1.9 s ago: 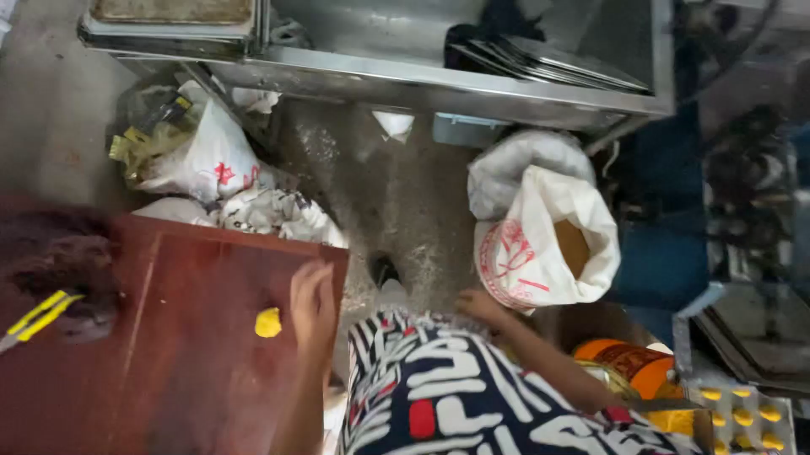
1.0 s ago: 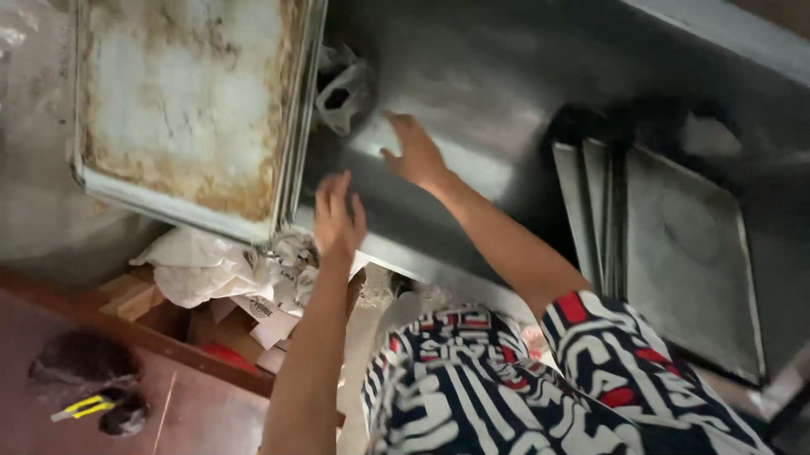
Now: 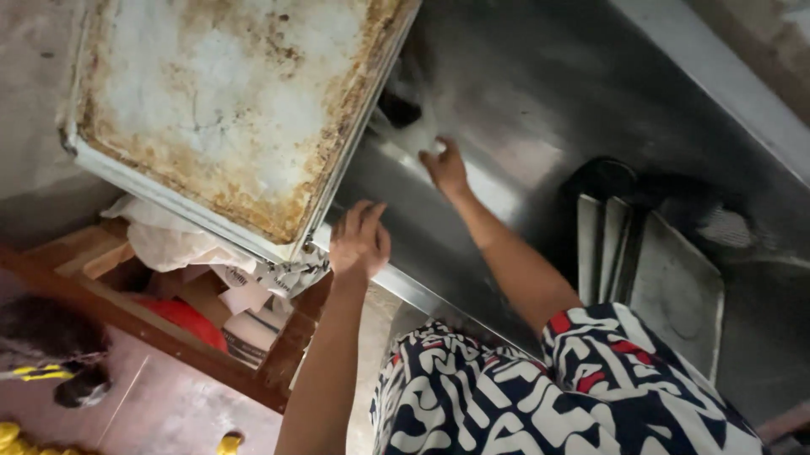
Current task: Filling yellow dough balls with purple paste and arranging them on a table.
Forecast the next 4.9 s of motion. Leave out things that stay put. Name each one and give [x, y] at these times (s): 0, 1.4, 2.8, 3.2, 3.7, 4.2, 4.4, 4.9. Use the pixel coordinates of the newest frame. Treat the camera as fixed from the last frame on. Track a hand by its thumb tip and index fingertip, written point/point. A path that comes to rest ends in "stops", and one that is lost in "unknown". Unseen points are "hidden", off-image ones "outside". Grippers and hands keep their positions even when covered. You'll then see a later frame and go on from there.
clear plastic bag of purple paste: [405, 107] outside outside outside [186, 444] [169, 446] [181, 439] [194, 438]
yellow dough ball: [229, 445] [229, 445] [229, 445] [229, 445] [229, 445] [229, 445] [229, 445] [271, 442]
left hand: [379, 226]/[381, 205] [331, 420]/[317, 417] outside outside outside outside outside outside
right hand: [423, 153]/[436, 141] outside outside outside [167, 454]/[147, 447] outside [185, 453]/[174, 452] [194, 454]/[186, 450]

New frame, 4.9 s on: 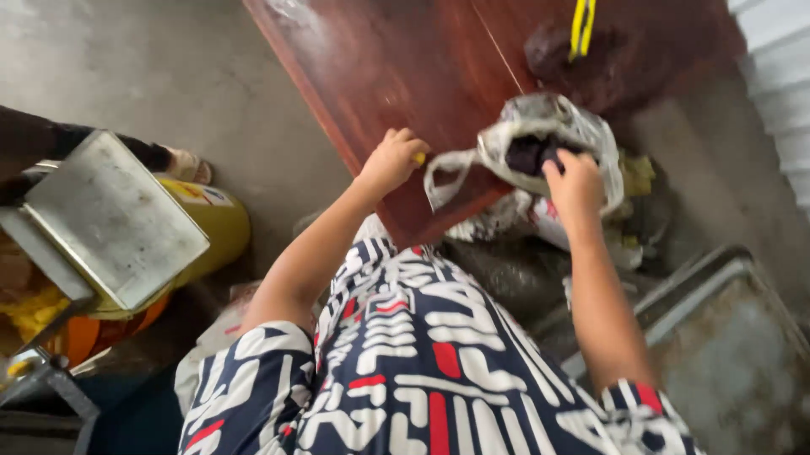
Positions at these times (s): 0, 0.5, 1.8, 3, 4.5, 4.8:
yellow dough ball: [419, 157] hidden [338, 121] [379, 123] [399, 143] [392, 137]
left hand: [416, 165]/[426, 151] outside [403, 101]/[404, 66] [373, 118]/[378, 106] [387, 163]/[392, 112] [388, 150]/[391, 135]
right hand: [546, 167]/[557, 155] [554, 195]/[575, 181] [543, 167]/[554, 154] [524, 157]/[535, 128] [406, 164]/[411, 141] [398, 148]/[399, 139]

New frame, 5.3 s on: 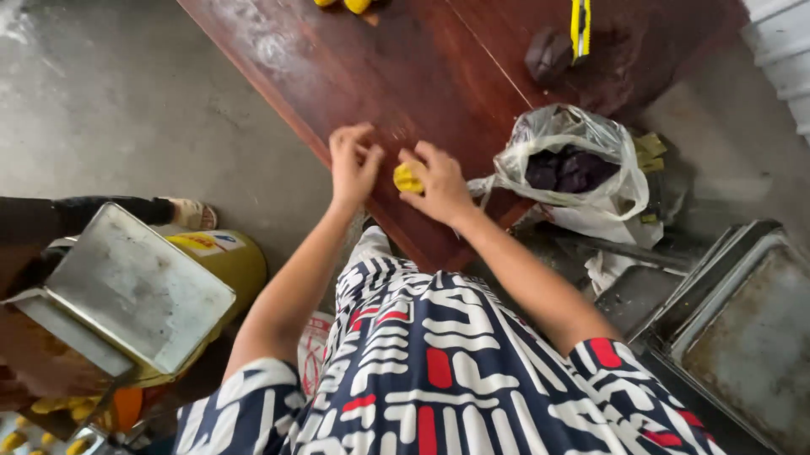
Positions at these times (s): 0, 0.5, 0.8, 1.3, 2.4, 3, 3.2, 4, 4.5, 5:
yellow dough ball: [408, 178] [477, 140] [451, 88] stops
yellow dough ball: hidden hidden [384, 114] [361, 157] [378, 153] [340, 144] [378, 175] [394, 166] [422, 156] [397, 168]
left hand: [382, 150]/[376, 130] [348, 21]/outside [376, 134]/[372, 126] [360, 155]/[348, 135] [373, 152]/[370, 122] [417, 134]/[403, 89] [402, 126]/[403, 100] [399, 166]/[395, 147] [415, 154]/[416, 139] [394, 162]/[395, 147]
right hand: [406, 190]/[403, 157] [478, 154]/[504, 119] [541, 210]/[551, 193] [569, 214]/[573, 202] [547, 217]/[544, 207] [550, 206]/[550, 197] [566, 178]/[571, 166] [552, 179]/[557, 166] [552, 141]/[552, 123] [518, 149]/[520, 140]

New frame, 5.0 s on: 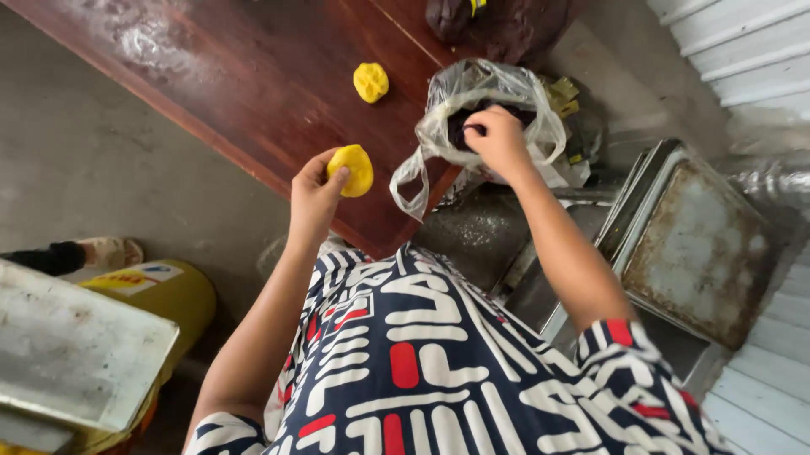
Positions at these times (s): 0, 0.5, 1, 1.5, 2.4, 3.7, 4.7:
yellow dough ball: [351, 171] [470, 149] [400, 160] [324, 164] [315, 154] [362, 80] [362, 80]
yellow dough ball: hidden hidden hidden hidden hidden outside [324, 126]
small lump of purple paste: [475, 130] [475, 152] [405, 162] hidden hidden hidden hidden
left hand: [346, 166]/[345, 150] [463, 157]/[467, 129] [396, 159]/[397, 136] [325, 168]/[324, 157] [320, 172]/[317, 157] [261, 8]/outside [338, 106]/[340, 76]
right hand: [469, 133]/[470, 124] [482, 162]/[490, 143] [415, 182]/[410, 146] [342, 178]/[334, 153] [327, 169]/[323, 153] [475, 122]/[480, 106] [507, 137]/[509, 124]

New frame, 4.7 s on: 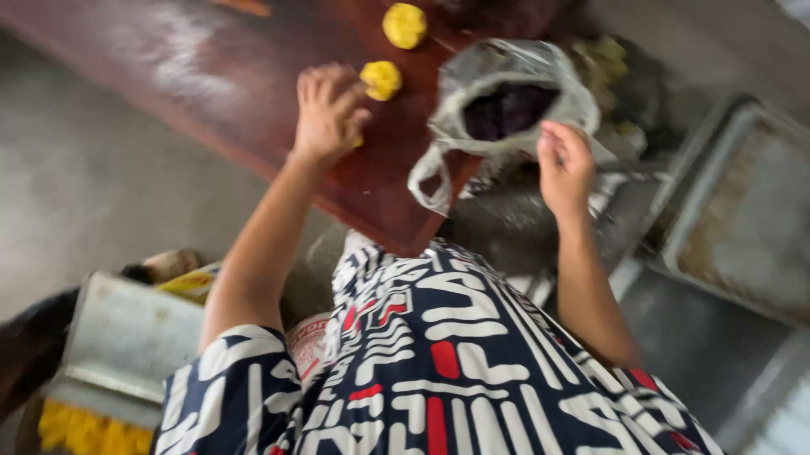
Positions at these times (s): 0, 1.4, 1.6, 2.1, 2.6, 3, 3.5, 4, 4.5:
yellow dough ball: [354, 139] [374, 160] [401, 158] [374, 174] [380, 177] [364, 175] [346, 169] outside outside
small lump of purple paste: hidden [542, 121] [441, 152] hidden hidden hidden hidden hidden hidden
left hand: [367, 118]/[367, 89] [366, 160]/[367, 143] [393, 161]/[388, 133] [388, 175]/[381, 152] [384, 186]/[380, 158] [364, 195]/[348, 152] [322, 176]/[313, 159] [284, 73]/[272, 45] outside
right hand: [542, 139]/[544, 125] [547, 125]/[540, 111] [459, 153]/[453, 131] [390, 183]/[391, 162] [395, 183]/[393, 168] [383, 185]/[375, 159] [350, 180]/[344, 147] outside [487, 135]/[497, 114]

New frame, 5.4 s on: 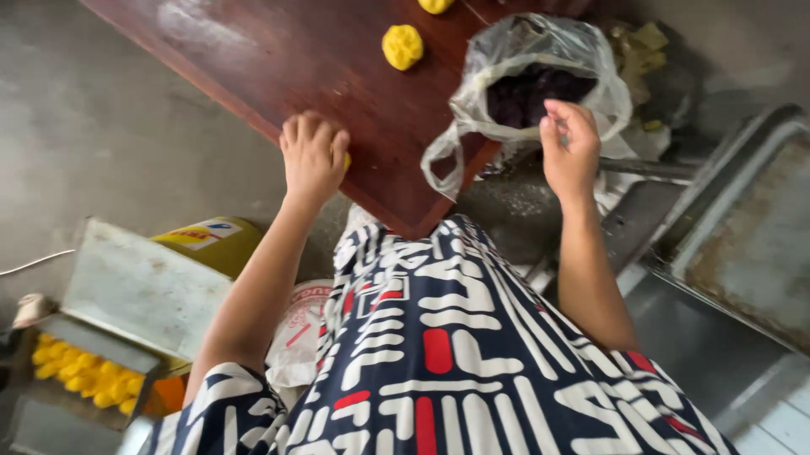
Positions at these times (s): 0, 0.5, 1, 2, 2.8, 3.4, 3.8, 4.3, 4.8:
yellow dough ball: [343, 161] [355, 186] [370, 186] [456, 125] [407, 154] [389, 146] [378, 132] [387, 137] outside
left hand: [347, 141]/[343, 129] [352, 143]/[338, 119] [368, 190]/[360, 172] [442, 135]/[445, 111] [405, 169]/[402, 140] [387, 164]/[378, 131] [377, 143]/[369, 124] [393, 135]/[391, 113] outside
right hand: [545, 121]/[548, 105] [515, 127]/[529, 100] [537, 147]/[541, 114] [473, 140]/[471, 120] [420, 161]/[416, 142] [397, 154]/[392, 134] [384, 140]/[376, 125] [459, 154]/[457, 132] [611, 233]/[614, 219]

